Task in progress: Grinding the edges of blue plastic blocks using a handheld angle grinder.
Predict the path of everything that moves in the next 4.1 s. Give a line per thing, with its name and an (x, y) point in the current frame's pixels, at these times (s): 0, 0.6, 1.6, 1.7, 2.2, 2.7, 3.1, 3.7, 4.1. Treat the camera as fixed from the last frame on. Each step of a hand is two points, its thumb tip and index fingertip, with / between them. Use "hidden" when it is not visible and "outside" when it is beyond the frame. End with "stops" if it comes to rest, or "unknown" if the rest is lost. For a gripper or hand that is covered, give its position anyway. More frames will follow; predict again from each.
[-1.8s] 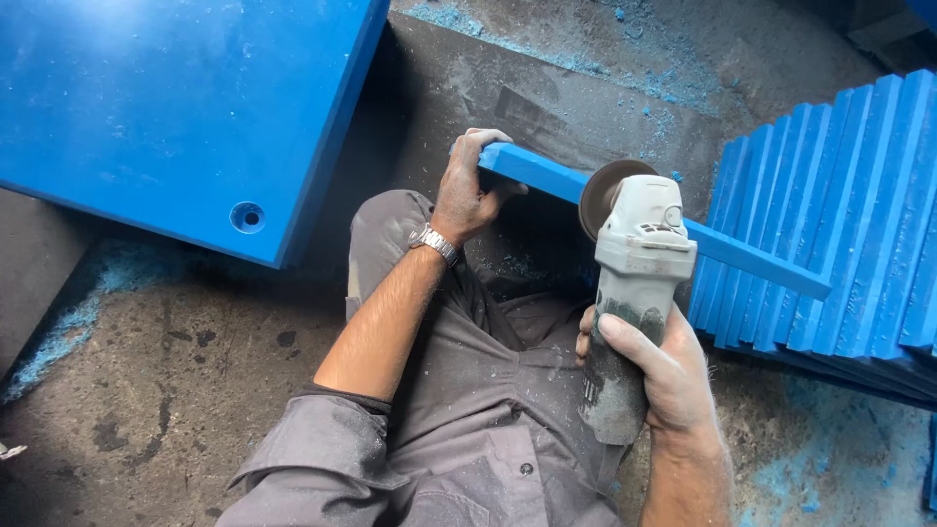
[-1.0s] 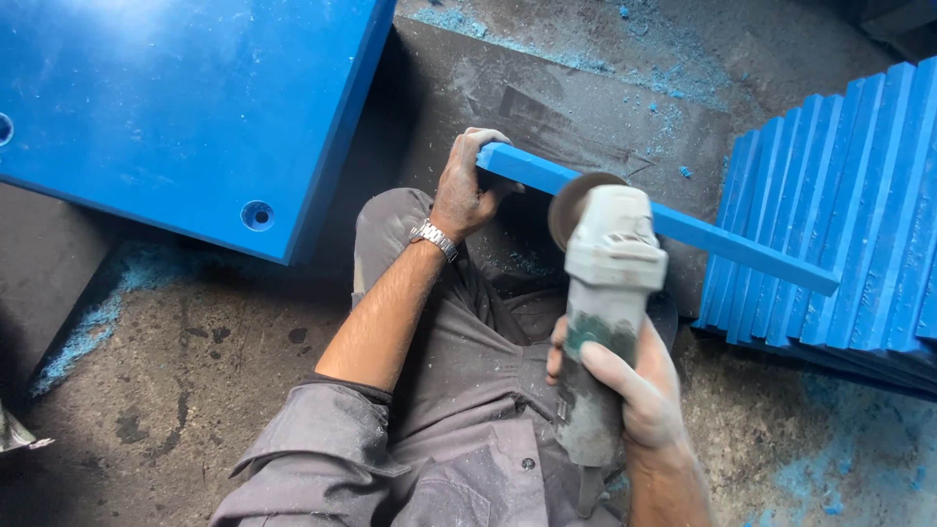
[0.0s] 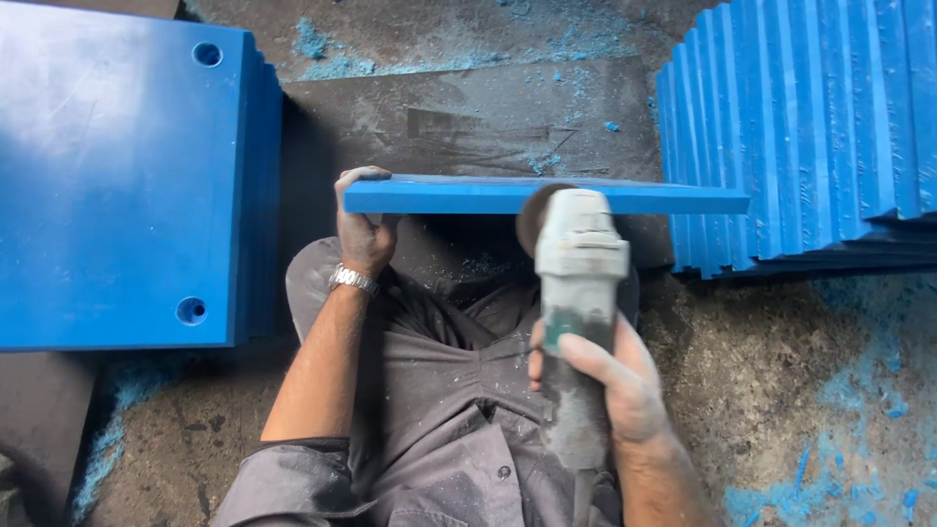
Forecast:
blue plastic block with corner holes: (520, 196) (514, 196) (546, 191) (568, 196) (535, 170) (669, 87) (574, 149) (564, 190) (574, 195)
handheld angle grinder: (577, 315) (753, 318) (795, 400) (769, 405) (736, 431) (757, 436) (766, 409) (747, 353) (524, 354)
left hand: (409, 199)/(376, 172) (396, 191)/(369, 172) (435, 202)/(374, 172) (514, 190)/(508, 160) (707, 179)/(728, 150) (588, 23)/outside (481, 162)/(448, 115) (484, 215)/(450, 173) (468, 207)/(439, 183)
right hand: (570, 340)/(556, 306) (751, 324)/(712, 306) (806, 414)/(768, 382) (780, 414)/(744, 386) (747, 432)/(706, 416) (765, 443)/(738, 417) (763, 435)/(737, 386) (743, 385)/(707, 340) (523, 408)/(506, 338)

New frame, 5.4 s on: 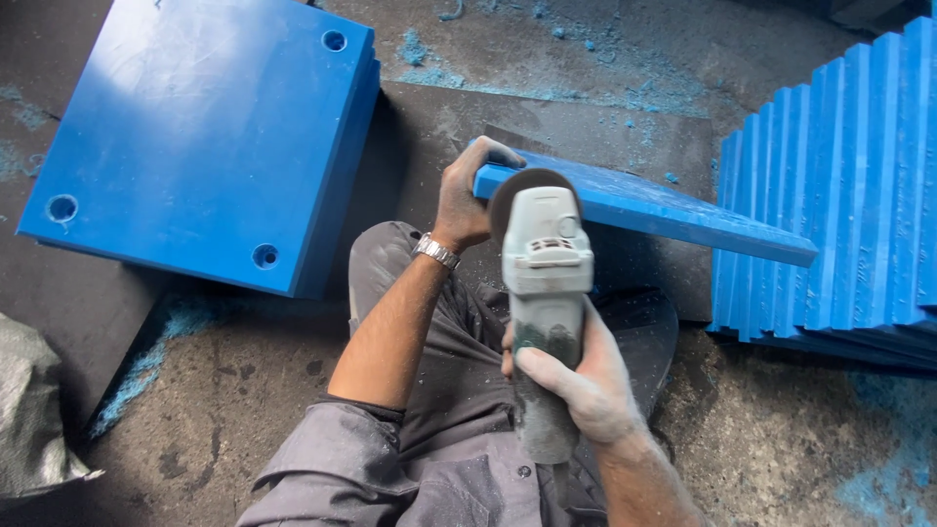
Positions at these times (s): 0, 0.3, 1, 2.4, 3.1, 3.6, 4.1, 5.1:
blue plastic block with corner holes: (637, 208) (636, 201) (632, 202) (683, 156) (592, 209) (591, 208) (588, 206) (607, 214)
handheld angle grinder: (546, 310) (607, 346) (708, 359) (762, 505) (800, 446) (790, 371) (674, 316) (510, 270)
left hand: (538, 203)/(514, 168) (536, 207)/(517, 167) (552, 209)/(525, 160) (809, 124)/(840, 61) (487, 199)/(471, 157) (484, 198)/(467, 160) (486, 194)/(467, 157) (484, 187)/(458, 159)
right hand: (529, 352)/(535, 299) (597, 372)/(584, 332) (705, 398)/(692, 344) (766, 499)/(739, 486) (783, 456)/(776, 423) (773, 380)/(757, 358) (650, 339)/(657, 306) (486, 299)/(504, 263)

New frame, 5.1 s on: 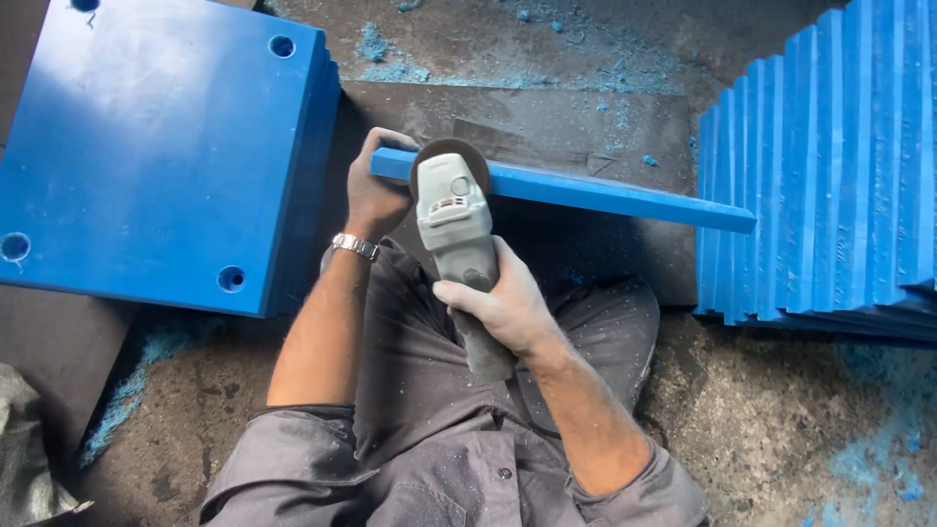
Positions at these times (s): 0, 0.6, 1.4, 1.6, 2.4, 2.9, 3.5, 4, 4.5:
blue plastic block with corner holes: (564, 190) (566, 189) (551, 182) (554, 185) (545, 185) (542, 178) (542, 178) (549, 190) (543, 190)
handheld angle grinder: (464, 256) (526, 264) (449, 249) (437, 250) (405, 280) (540, 298) (575, 306) (734, 346) (771, 354)
left hand: (437, 173)/(406, 146) (441, 181)/(405, 144) (431, 169)/(403, 142) (431, 168)/(402, 141) (423, 175)/(407, 155) (432, 182)/(408, 152) (442, 182)/(405, 147) (443, 193)/(409, 152) (434, 190)/(406, 149)
right hand: (441, 288)/(459, 249) (500, 282)/(508, 268) (422, 270)/(439, 240) (412, 274)/(426, 240) (386, 293)/(392, 272) (533, 304)/(522, 287) (575, 310)/(557, 293) (736, 359)/(710, 324) (779, 358)/(740, 333)

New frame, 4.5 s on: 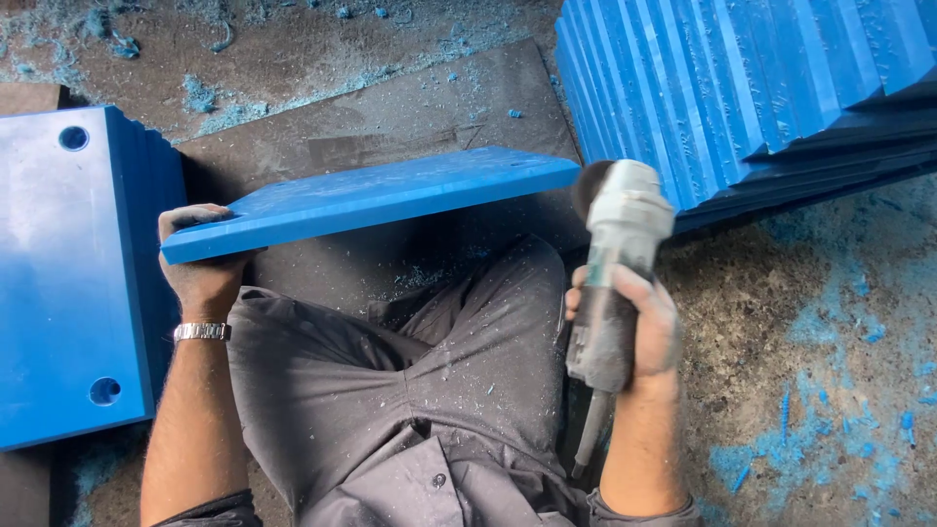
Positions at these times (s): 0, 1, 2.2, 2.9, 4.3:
blue plastic block with corner holes: (381, 195) (310, 126) (353, 165) (348, 174) (336, 179)
handheld angle grinder: (615, 271) (644, 375) (630, 285) (593, 258) (551, 248)
left hand: (268, 240)/(211, 215) (504, 81)/(499, 35) (258, 218)/(204, 194) (243, 235)/(201, 202) (252, 240)/(209, 204)
right hand: (615, 274)/(588, 261) (648, 371)/(626, 363) (614, 320)/(599, 281) (569, 293)/(567, 258) (525, 282)/(522, 262)

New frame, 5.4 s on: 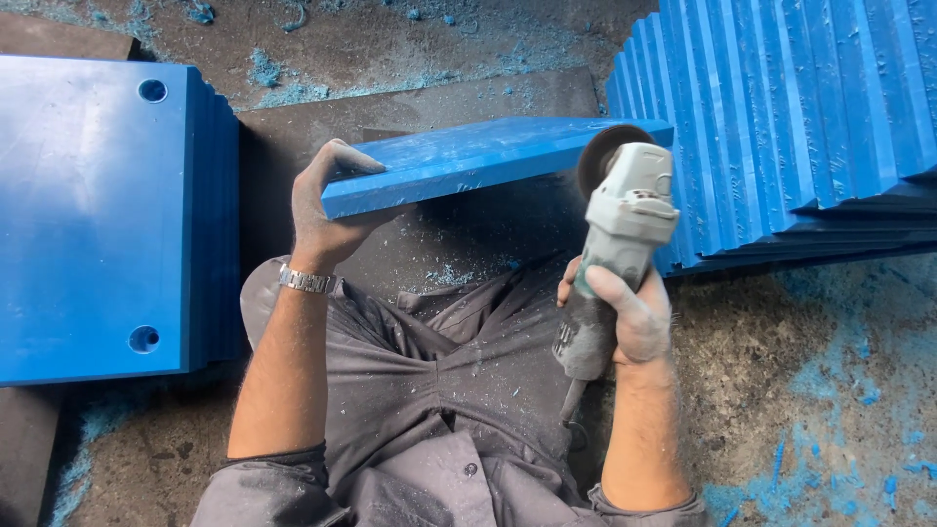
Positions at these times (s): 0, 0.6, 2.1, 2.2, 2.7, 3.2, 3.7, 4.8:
blue plastic block with corner holes: (490, 155) (458, 160) (474, 163) (476, 160) (480, 164) (489, 174) (485, 175) (481, 111)
handheld angle grinder: (615, 256) (505, 272) (520, 302) (483, 309) (428, 332) (685, 291) (670, 291) (697, 391)
left hand: (413, 208)/(374, 168) (408, 202)/(372, 165) (408, 211)/(372, 185) (406, 212)/(377, 190) (396, 214)/(375, 197) (395, 218)/(378, 201) (403, 219)/(374, 198) (511, 50)/(514, 45)
right hand: (587, 276)/(580, 254) (490, 304)/(492, 270) (531, 310)/(519, 283) (506, 329)/(489, 301) (442, 350)/(437, 319) (690, 292)/(655, 275) (656, 297)/(626, 280) (650, 399)/(690, 406)

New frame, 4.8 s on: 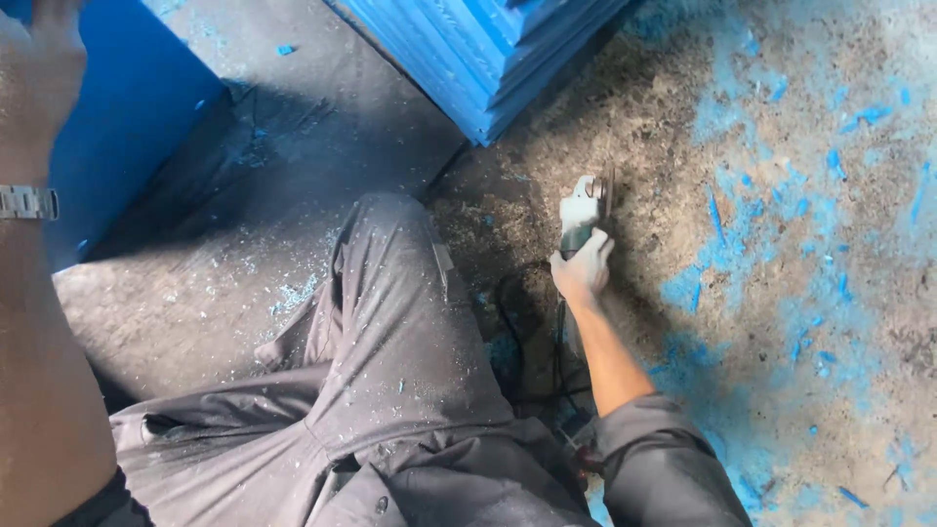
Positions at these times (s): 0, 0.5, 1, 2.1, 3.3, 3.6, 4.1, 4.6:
blue plastic block with corner holes: (110, 124) (139, 114) (169, 104) (208, 304) outside outside outside outside
handheld angle grinder: (581, 222) (599, 210) (594, 204) (579, 195) stops
right hand: (554, 255)/(594, 234) (568, 246)/(607, 214) (557, 244)/(596, 218) (369, 265)/(342, 265) (187, 422)/(196, 425) (57, 485)/(103, 469) outside/(23, 518) (58, 445)/(27, 414)

